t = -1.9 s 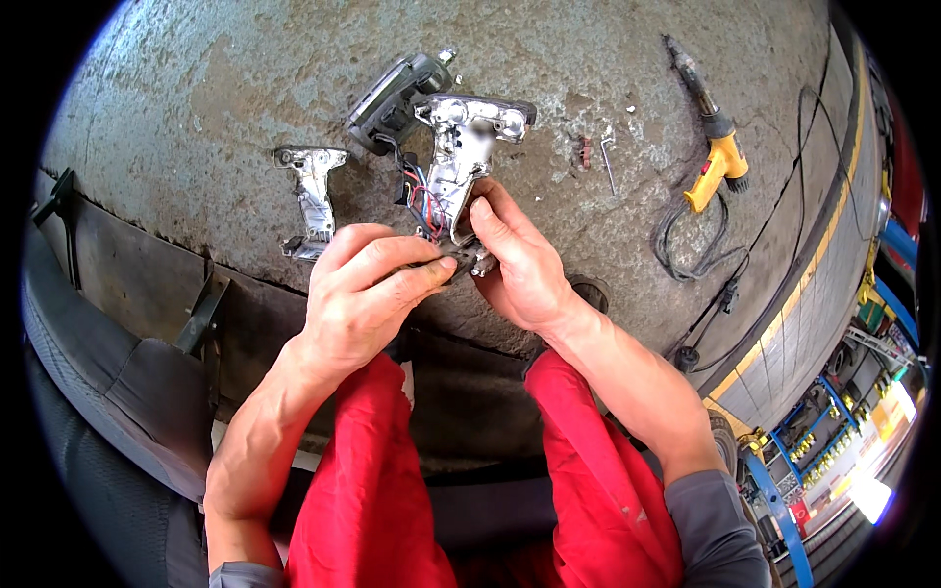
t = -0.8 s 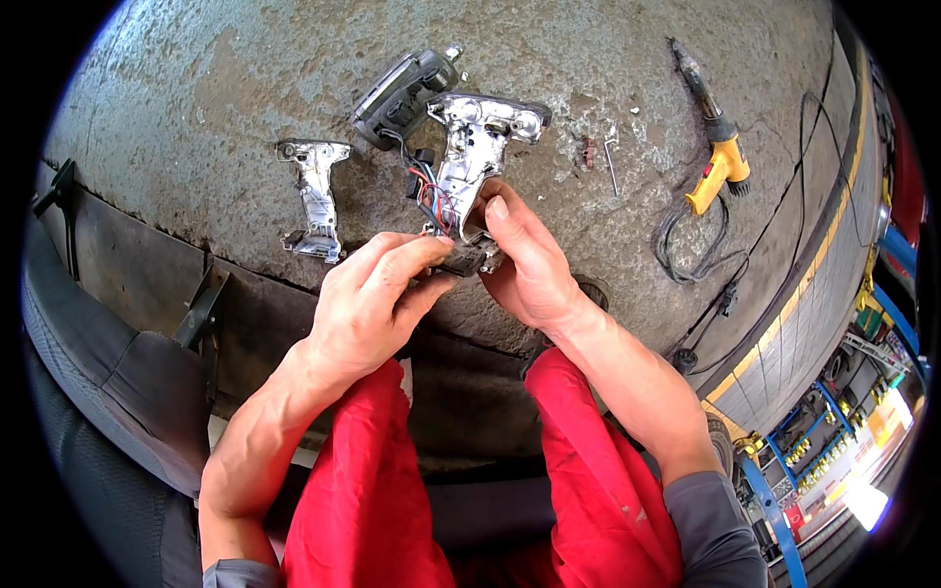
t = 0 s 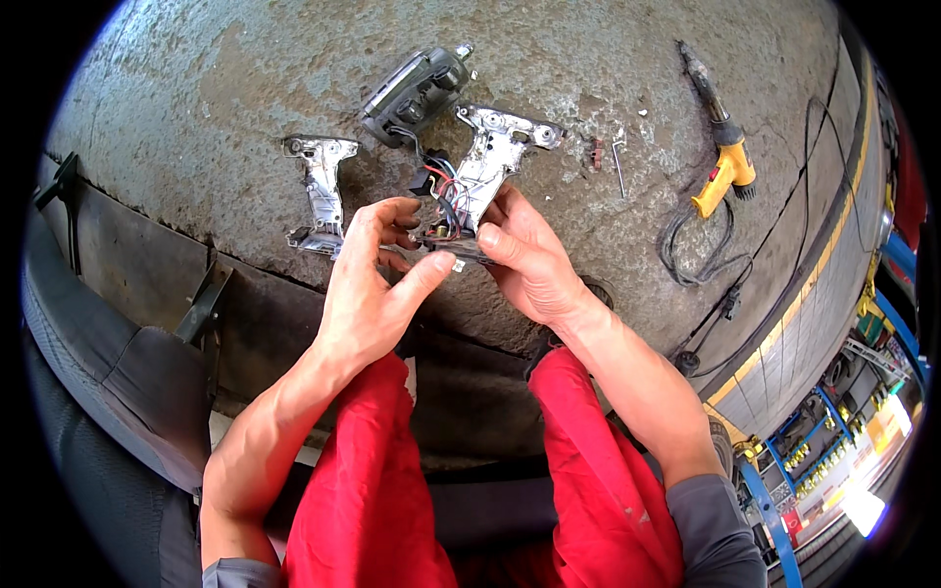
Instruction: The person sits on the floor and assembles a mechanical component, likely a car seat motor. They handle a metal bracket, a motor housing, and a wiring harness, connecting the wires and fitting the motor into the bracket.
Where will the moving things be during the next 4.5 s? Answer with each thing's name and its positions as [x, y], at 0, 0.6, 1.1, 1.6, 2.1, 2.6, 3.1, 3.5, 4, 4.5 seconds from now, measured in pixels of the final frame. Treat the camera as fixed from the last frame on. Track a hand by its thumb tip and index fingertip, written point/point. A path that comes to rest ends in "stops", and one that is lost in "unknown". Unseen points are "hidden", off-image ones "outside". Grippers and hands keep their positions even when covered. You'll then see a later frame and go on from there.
dark grey motor housing: [413, 96] [421, 95] [434, 110] [431, 105] [432, 104] [434, 109] [438, 112] stops
silver bracket with wiring harness: [482, 176] [480, 180] [480, 203] [466, 192] [463, 189] [464, 193] [479, 195] stops
left hand: [442, 257]/[410, 207] [393, 149]/[388, 65] [403, 158]/[400, 75] [390, 151]/[400, 71] [385, 154]/[401, 71] [387, 160]/[405, 77] [423, 134]/[406, 91] [430, 139]/[408, 95] [429, 142]/[410, 96] [412, 131]/[393, 102]
right hand: [483, 228]/[461, 175] [491, 224]/[477, 178] [504, 212]/[474, 206] [484, 193]/[457, 191] [484, 192]/[454, 187] [490, 221]/[467, 177] [511, 236]/[481, 153] [483, 129]/[473, 148] [475, 123]/[467, 141] [474, 120]/[467, 141]

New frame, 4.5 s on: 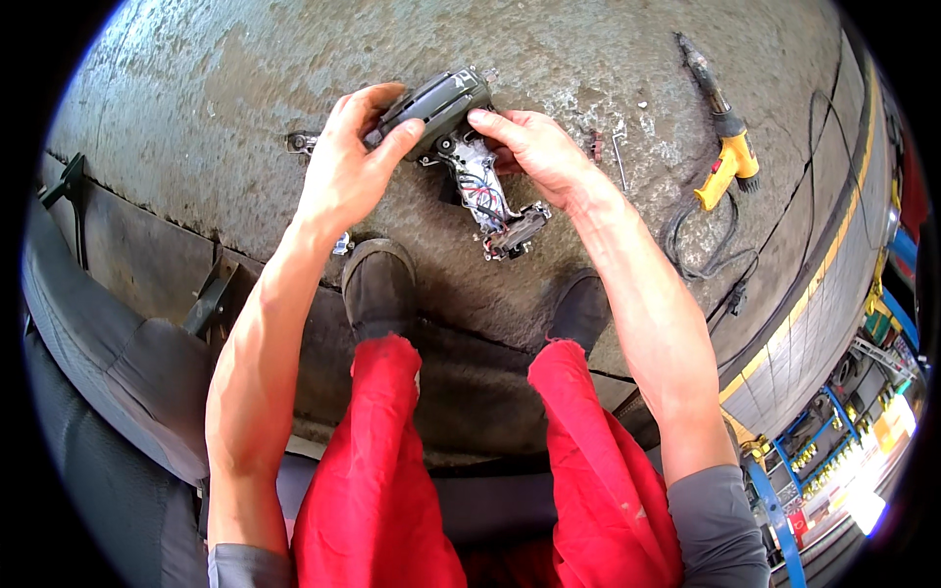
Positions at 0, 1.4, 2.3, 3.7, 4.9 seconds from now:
small black wired switch: hidden [413, 190] [479, 146] [480, 151] [503, 145]
left hand: [411, 126]/[392, 98] [411, 211]/[402, 167] [458, 167]/[475, 125] [451, 170]/[455, 176] [453, 191]/[446, 187]
right hand: [472, 114]/[466, 135] [473, 115]/[465, 138] [511, 95]/[484, 136] [484, 141]/[486, 139] [519, 132]/[499, 139]

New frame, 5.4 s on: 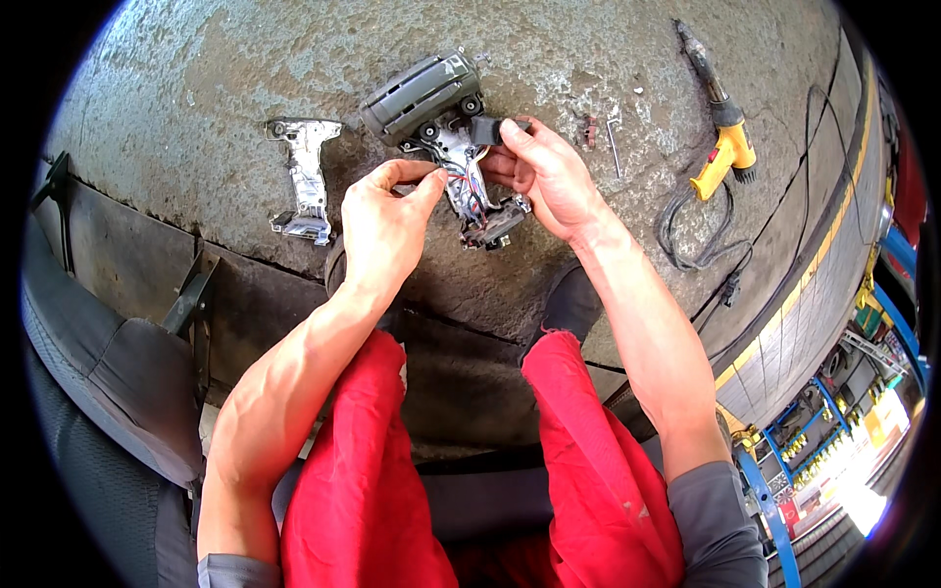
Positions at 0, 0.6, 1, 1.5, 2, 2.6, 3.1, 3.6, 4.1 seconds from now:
small black wired switch: [491, 131] [482, 132] [481, 132] [478, 130] [521, 134] hidden hidden hidden hidden
left hand: [438, 177]/[430, 175] [444, 173]/[436, 171] [424, 148]/[425, 160] [425, 148]/[428, 155] [427, 146]/[428, 145] [424, 151]/[429, 146] stops
right hand: [508, 121]/[488, 128] [493, 129]/[483, 130] [496, 127]/[482, 128] [493, 126]/[480, 129] [534, 125]/[525, 124] [461, 178]/[474, 154] [449, 173]/[462, 159] [456, 159]/[464, 151] [457, 158]/[459, 150]

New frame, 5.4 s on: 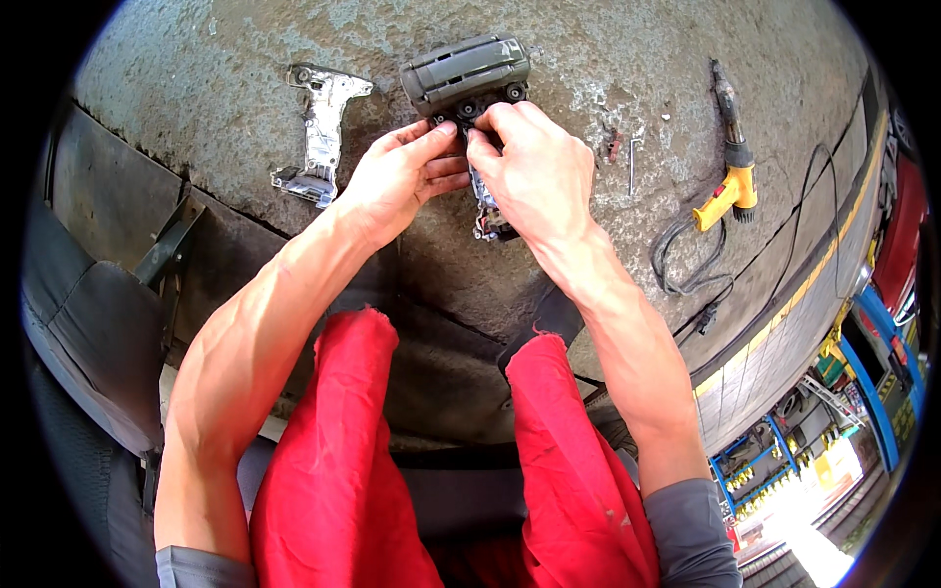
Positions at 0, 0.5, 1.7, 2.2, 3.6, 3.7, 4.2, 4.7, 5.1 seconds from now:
silver bracket with wiring harness: [479, 184] [480, 181] [491, 166] [490, 168] [505, 166] [503, 167] [501, 151] stops
empty silver bracket half: [322, 132] [322, 132] [322, 132] [322, 132] [322, 132] [322, 132] [320, 137] [301, 94] outside
small black wired switch: hidden hidden [516, 148] [533, 158] stops
left hand: [447, 126]/[460, 123] [446, 124]/[459, 127] [496, 148]/[492, 147] [503, 153]/[496, 154] [518, 158]/[524, 159] [520, 158]/[525, 160] [521, 174]/[483, 185] [513, 171]/[515, 165] [506, 172]/[513, 166]
right hand: [481, 132]/[489, 132] [482, 132]/[488, 132] [516, 139]/[508, 136] [511, 252]/[565, 202] [523, 243]/[568, 210] [548, 224]/[589, 180] [343, 162]/[373, 148] [314, 102]/[321, 108] outside

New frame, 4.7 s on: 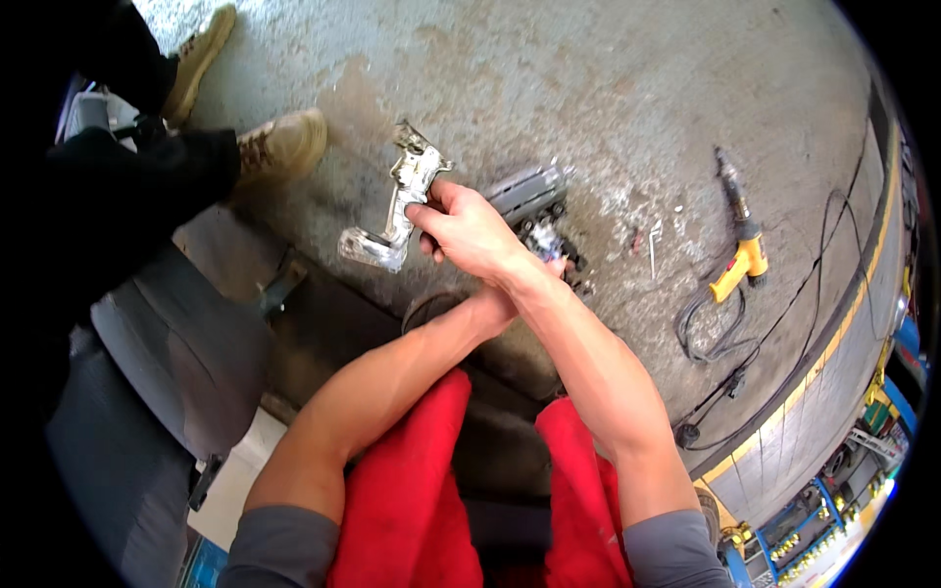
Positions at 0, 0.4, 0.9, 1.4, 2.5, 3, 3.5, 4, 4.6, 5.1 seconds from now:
dark grey motor housing: [526, 193] [530, 192] [535, 192] [540, 192] [515, 190] [499, 182] [497, 178] [500, 184] stops
silver bracket with wiring harness: [547, 247] [549, 246] [552, 246] [555, 245] [541, 256] [519, 243] stops
empty silver bracket half: [404, 198] [495, 131] [508, 114] [422, 181] [417, 198] stops
small black wired switch: [573, 253] [574, 253] [576, 253] [577, 253] [570, 251] [551, 239] [546, 233] [549, 237] stops
left hand: [560, 266]/[563, 260] [555, 266]/[561, 261] [559, 268]/[565, 258] [563, 266]/[563, 264] [553, 256]/[555, 253] [532, 241]/[534, 228] [526, 228]/[531, 221] [529, 236]/[533, 226] stops
right hand: [417, 208]/[420, 212] [496, 138]/[451, 118] [499, 123]/[451, 102] [435, 182]/[443, 178] [586, 321]/[602, 299] [766, 356]/[785, 354] unknown

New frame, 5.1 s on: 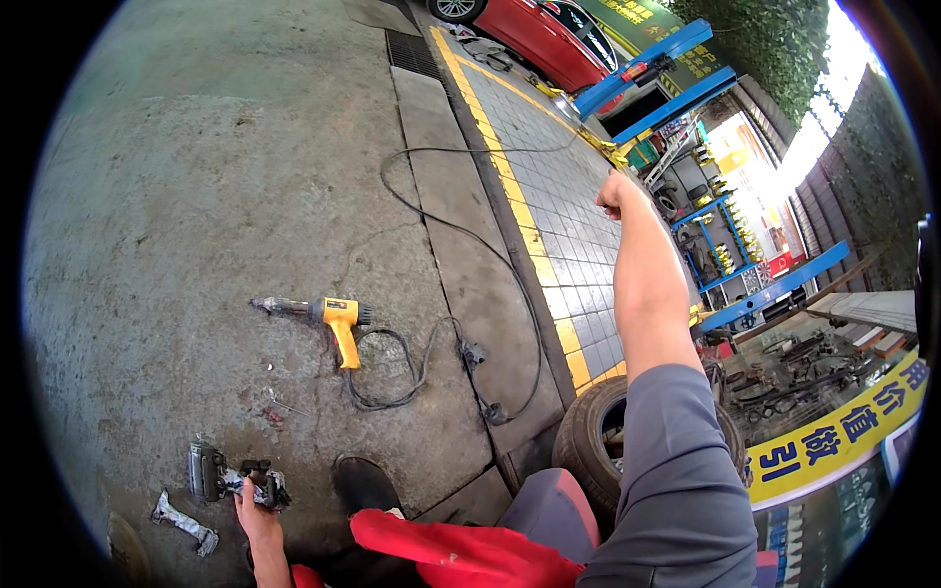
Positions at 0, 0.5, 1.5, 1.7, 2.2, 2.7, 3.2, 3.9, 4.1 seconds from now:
left hand: [244, 481]/[243, 472] [243, 482]/[243, 474] [243, 483]/[243, 474] [243, 482]/[243, 474] [243, 482]/[244, 474] [243, 481]/[243, 473] [246, 483]/[248, 475] [248, 480]/[260, 469] [252, 483]/[262, 473]
right hand: [596, 201]/[606, 176] [597, 203]/[606, 173] [594, 202]/[601, 182] [595, 202]/[603, 183] [593, 208]/[601, 182] [596, 193]/[604, 178] [581, 191]/[588, 186] [293, 491]/[288, 454] [292, 500]/[289, 459]

